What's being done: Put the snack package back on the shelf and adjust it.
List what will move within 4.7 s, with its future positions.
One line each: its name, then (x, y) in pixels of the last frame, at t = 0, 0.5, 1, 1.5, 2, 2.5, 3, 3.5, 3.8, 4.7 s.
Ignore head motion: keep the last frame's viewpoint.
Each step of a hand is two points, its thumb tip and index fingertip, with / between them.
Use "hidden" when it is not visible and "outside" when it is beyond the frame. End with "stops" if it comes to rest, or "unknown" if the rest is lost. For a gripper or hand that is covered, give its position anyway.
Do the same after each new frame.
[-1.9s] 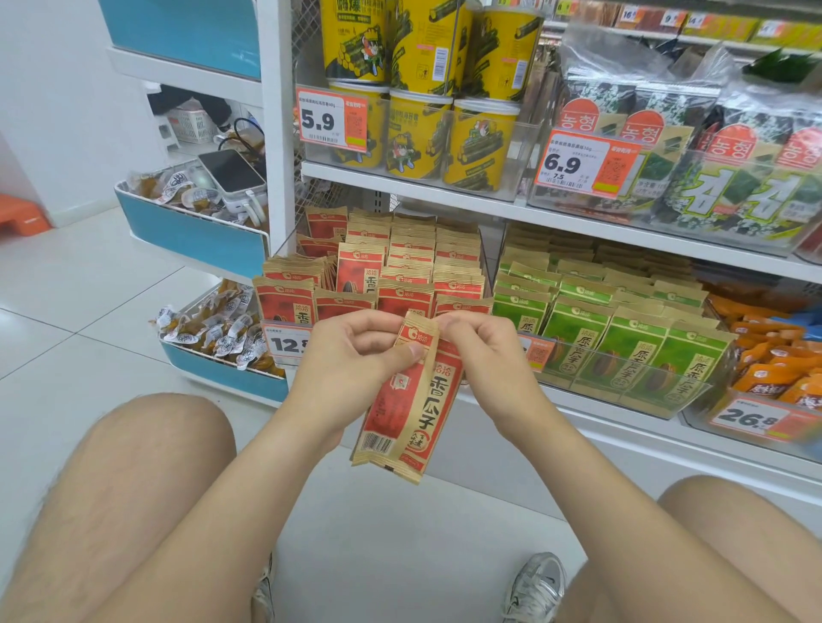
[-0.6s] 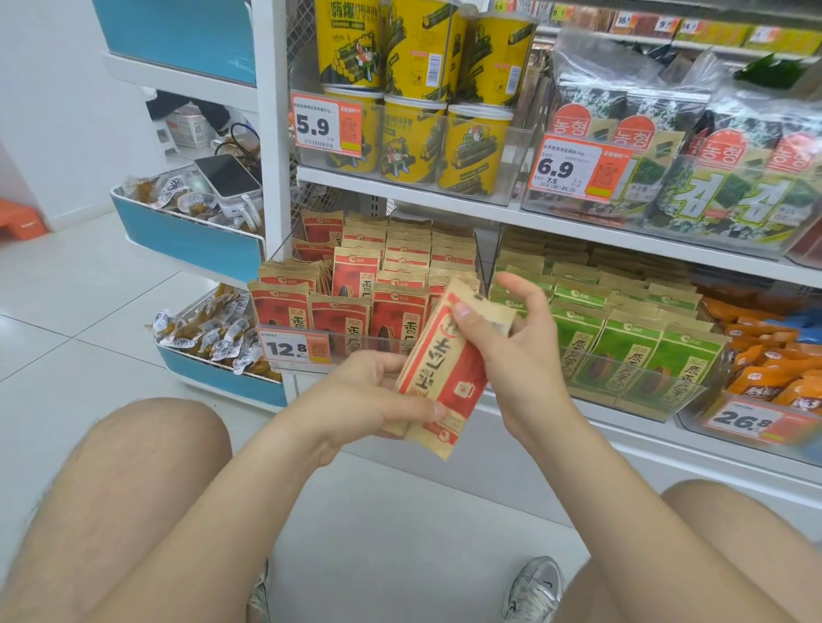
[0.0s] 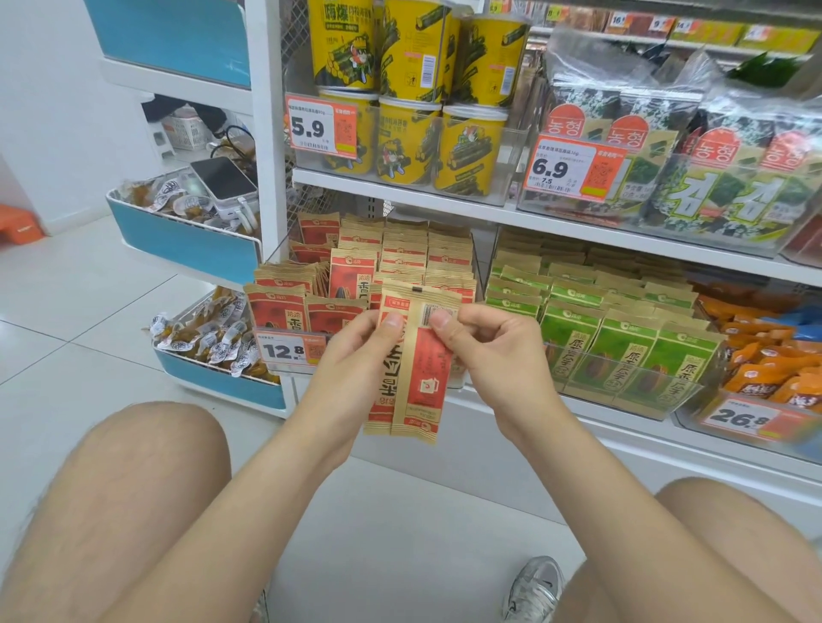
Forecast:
red sunflower seed packet: (411, 362) (416, 378) (423, 385) (424, 386) (402, 375) (401, 373) (381, 265) (357, 243) (342, 293) (343, 297)
left hand: (393, 314)/(414, 313) (384, 317)/(412, 324) (402, 326)/(428, 335) (381, 314)/(415, 325) (367, 307)/(380, 310) (371, 300)/(387, 299) (292, 271)/(314, 260) (318, 315)/(331, 312) (321, 305)/(333, 304) (300, 324)/(321, 326)
right hand: (440, 318)/(433, 327) (393, 351)/(421, 337) (428, 323)/(428, 331) (419, 321)/(436, 305) (418, 319)/(405, 305) (409, 304)/(424, 272) (388, 274)/(385, 248) (367, 247)/(385, 210) (358, 271)/(348, 274) (365, 311)/(339, 279)

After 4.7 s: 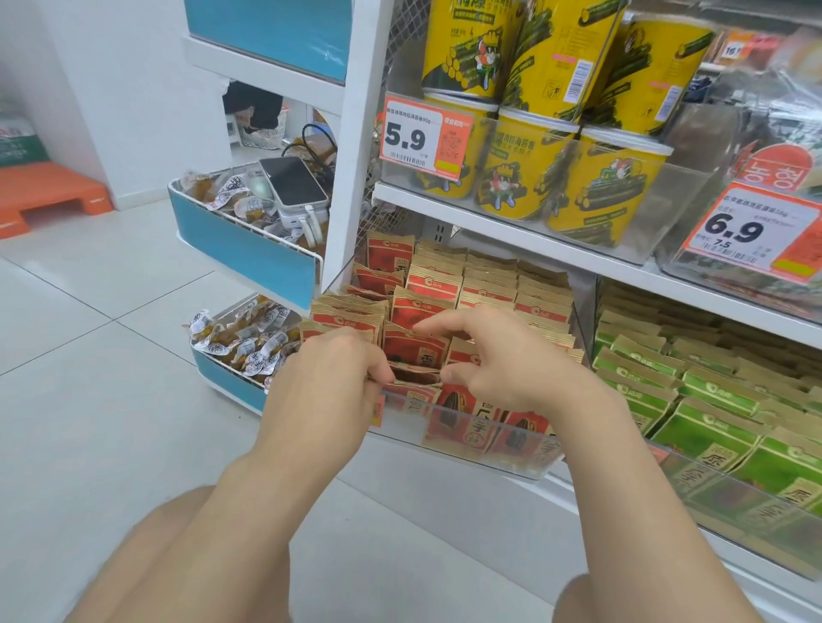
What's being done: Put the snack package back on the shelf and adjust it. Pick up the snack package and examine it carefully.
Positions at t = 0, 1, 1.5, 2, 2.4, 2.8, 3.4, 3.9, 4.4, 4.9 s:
red sunflower seed packet: (421, 311) (421, 311) (420, 321) (423, 311) (494, 260) (486, 387) (461, 441) (490, 444) (464, 421) (504, 352)
left hand: (361, 378)/(386, 387) (376, 369)/(391, 315) (388, 371)/(407, 345) (389, 368)/(415, 353) (381, 361)/(416, 347) (445, 325)/(455, 322) (498, 360)/(499, 377) (516, 371)/(525, 388) (469, 341)/(489, 363) (514, 371)/(515, 346)
right hand: (441, 372)/(413, 326) (402, 333)/(394, 344) (434, 323)/(431, 298) (444, 281)/(441, 276) (547, 255)/(551, 239) (542, 334)/(565, 296) (511, 377)/(492, 372) (548, 376)/(533, 410) (493, 409)/(481, 376) (538, 376)/(542, 394)

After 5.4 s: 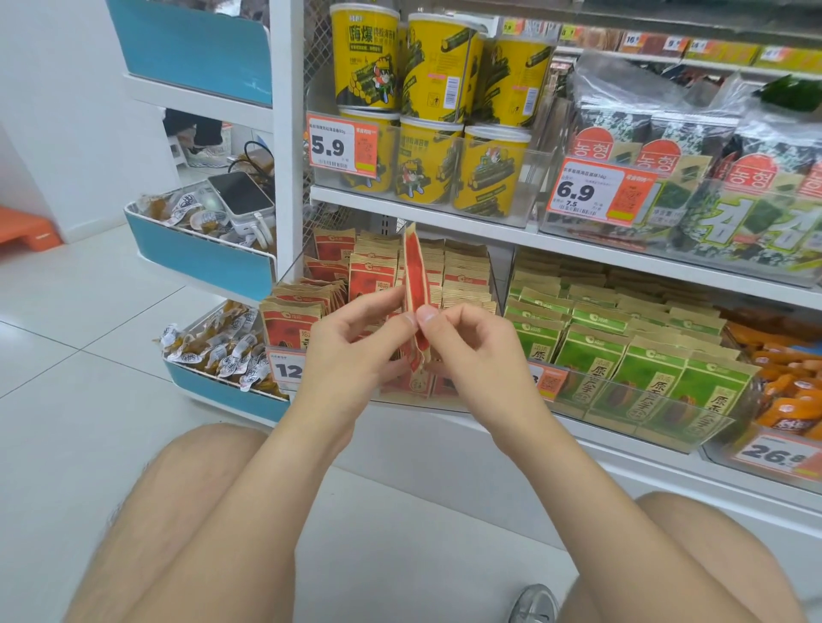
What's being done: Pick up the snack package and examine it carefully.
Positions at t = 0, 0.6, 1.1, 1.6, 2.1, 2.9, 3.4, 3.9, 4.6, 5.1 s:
red sunflower seed packet: (416, 306) (423, 306) (433, 300) (386, 308) (392, 372) (405, 367) (420, 362) (421, 367) (391, 329) (406, 305)
left hand: (412, 316)/(413, 290) (417, 325)/(417, 299) (418, 332)/(415, 305) (435, 350)/(372, 272) (372, 306)/(399, 314) (375, 317)/(375, 307) (387, 312)/(404, 304) (389, 317)/(401, 313) (370, 307)/(364, 302) (428, 350)/(398, 328)
right hand: (421, 306)/(425, 341) (433, 316)/(423, 330) (443, 311)/(433, 334) (433, 341)/(414, 356) (414, 376)/(401, 366) (415, 323)/(437, 309) (408, 320)/(414, 311) (416, 316)/(395, 325) (411, 341)/(417, 342) (432, 315)/(431, 334)

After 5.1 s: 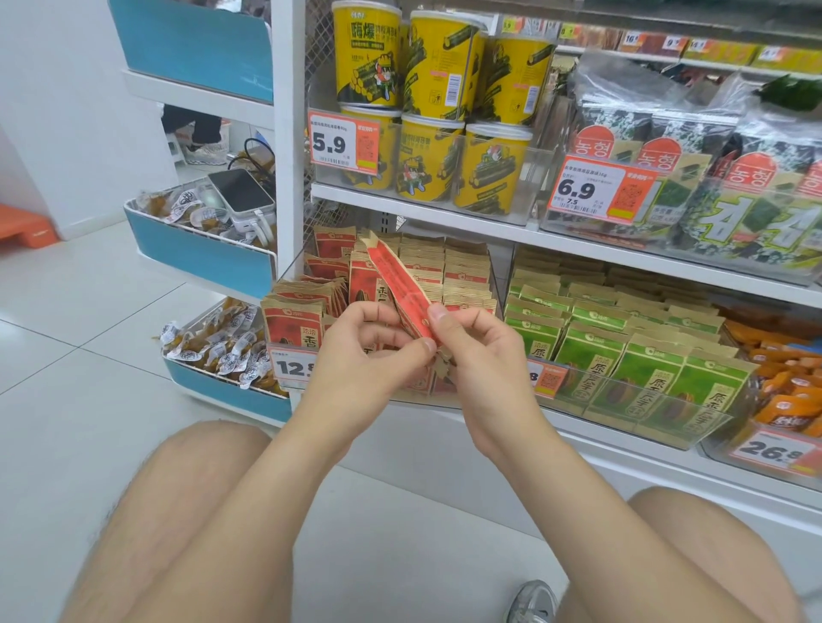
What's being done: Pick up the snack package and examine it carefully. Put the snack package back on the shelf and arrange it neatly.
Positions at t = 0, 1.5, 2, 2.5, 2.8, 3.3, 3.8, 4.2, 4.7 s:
red sunflower seed packet: (408, 302) (387, 293) (385, 287) (405, 320) (435, 351) (437, 336) (440, 325) (439, 360) (417, 348)
left hand: (430, 347)/(400, 325) (371, 308)/(385, 302) (372, 307)/(380, 295) (387, 338)/(396, 325) (405, 363)/(424, 341) (406, 333)/(419, 315) (430, 348)/(439, 331) (456, 365)/(415, 337) (435, 334)/(401, 309)
right hand: (434, 312)/(433, 331) (443, 361)/(431, 312) (428, 352)/(425, 320) (426, 352)/(432, 309) (460, 297)/(448, 321) (462, 297)/(451, 303) (461, 325)/(497, 259) (459, 355)/(455, 275) (458, 309)/(452, 297)

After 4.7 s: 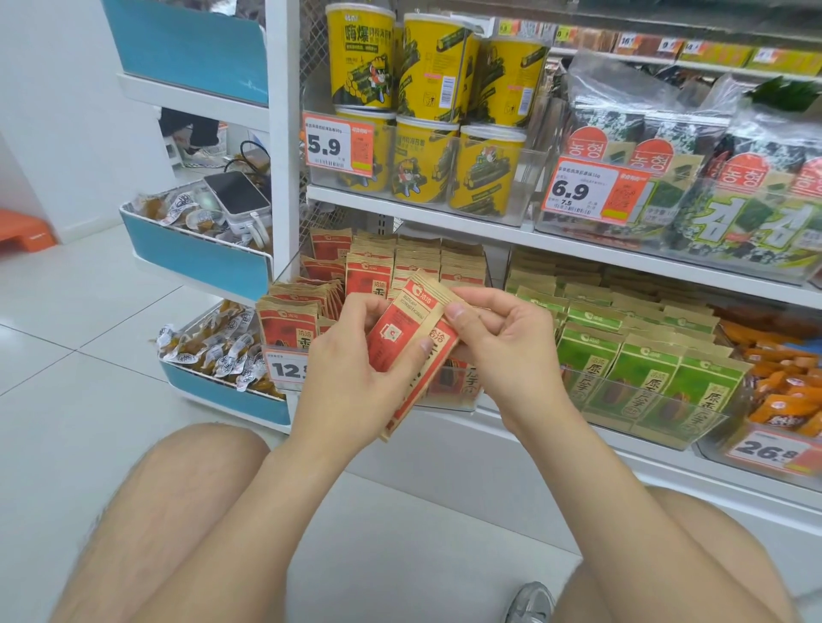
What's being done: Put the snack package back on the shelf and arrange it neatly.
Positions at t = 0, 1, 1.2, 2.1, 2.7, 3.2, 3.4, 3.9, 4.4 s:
red sunflower seed packet: (411, 349) (404, 365) (395, 342) (372, 269) (359, 303) (354, 300) (354, 302) (350, 297) hidden
left hand: (429, 335)/(395, 310) (389, 329)/(397, 364) (366, 321)/(400, 334) (360, 333)/(348, 319) (348, 336)/(335, 322) (347, 329)/(339, 322) (347, 330)/(338, 320) (346, 310)/(339, 306) (357, 343)/(344, 312)
right hand: (453, 310)/(447, 298) (464, 324)/(435, 262) (435, 331)/(405, 291) (381, 259)/(392, 263) (368, 324)/(352, 279) (350, 321)/(343, 277) (357, 334)/(343, 276) (374, 288)/(355, 280) (369, 286)/(374, 300)

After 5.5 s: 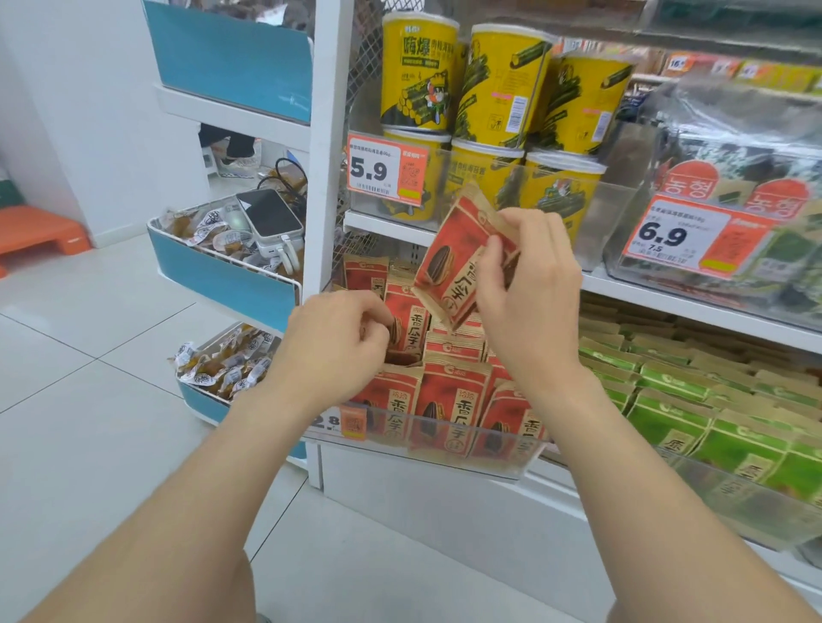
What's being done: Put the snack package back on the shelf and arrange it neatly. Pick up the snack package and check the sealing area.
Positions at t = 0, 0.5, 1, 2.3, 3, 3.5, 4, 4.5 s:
red sunflower seed packet: (465, 257) (478, 360) (494, 408) (482, 321) (516, 331) (484, 339) (450, 325) (445, 337)
left hand: (371, 319)/(397, 321) (448, 289)/(453, 269) (498, 315)/(496, 340) (462, 325)/(472, 310) (486, 360)/(487, 329) (483, 325)/(475, 333) (431, 315)/(455, 306) (410, 318)/(450, 318)
right hand: (501, 239)/(501, 225) (497, 276)/(485, 288) (508, 337)/(490, 353) (468, 342)/(480, 354) (510, 334)/(512, 367) (487, 367)/(494, 392) (490, 384)/(492, 361) (485, 366)/(483, 377)

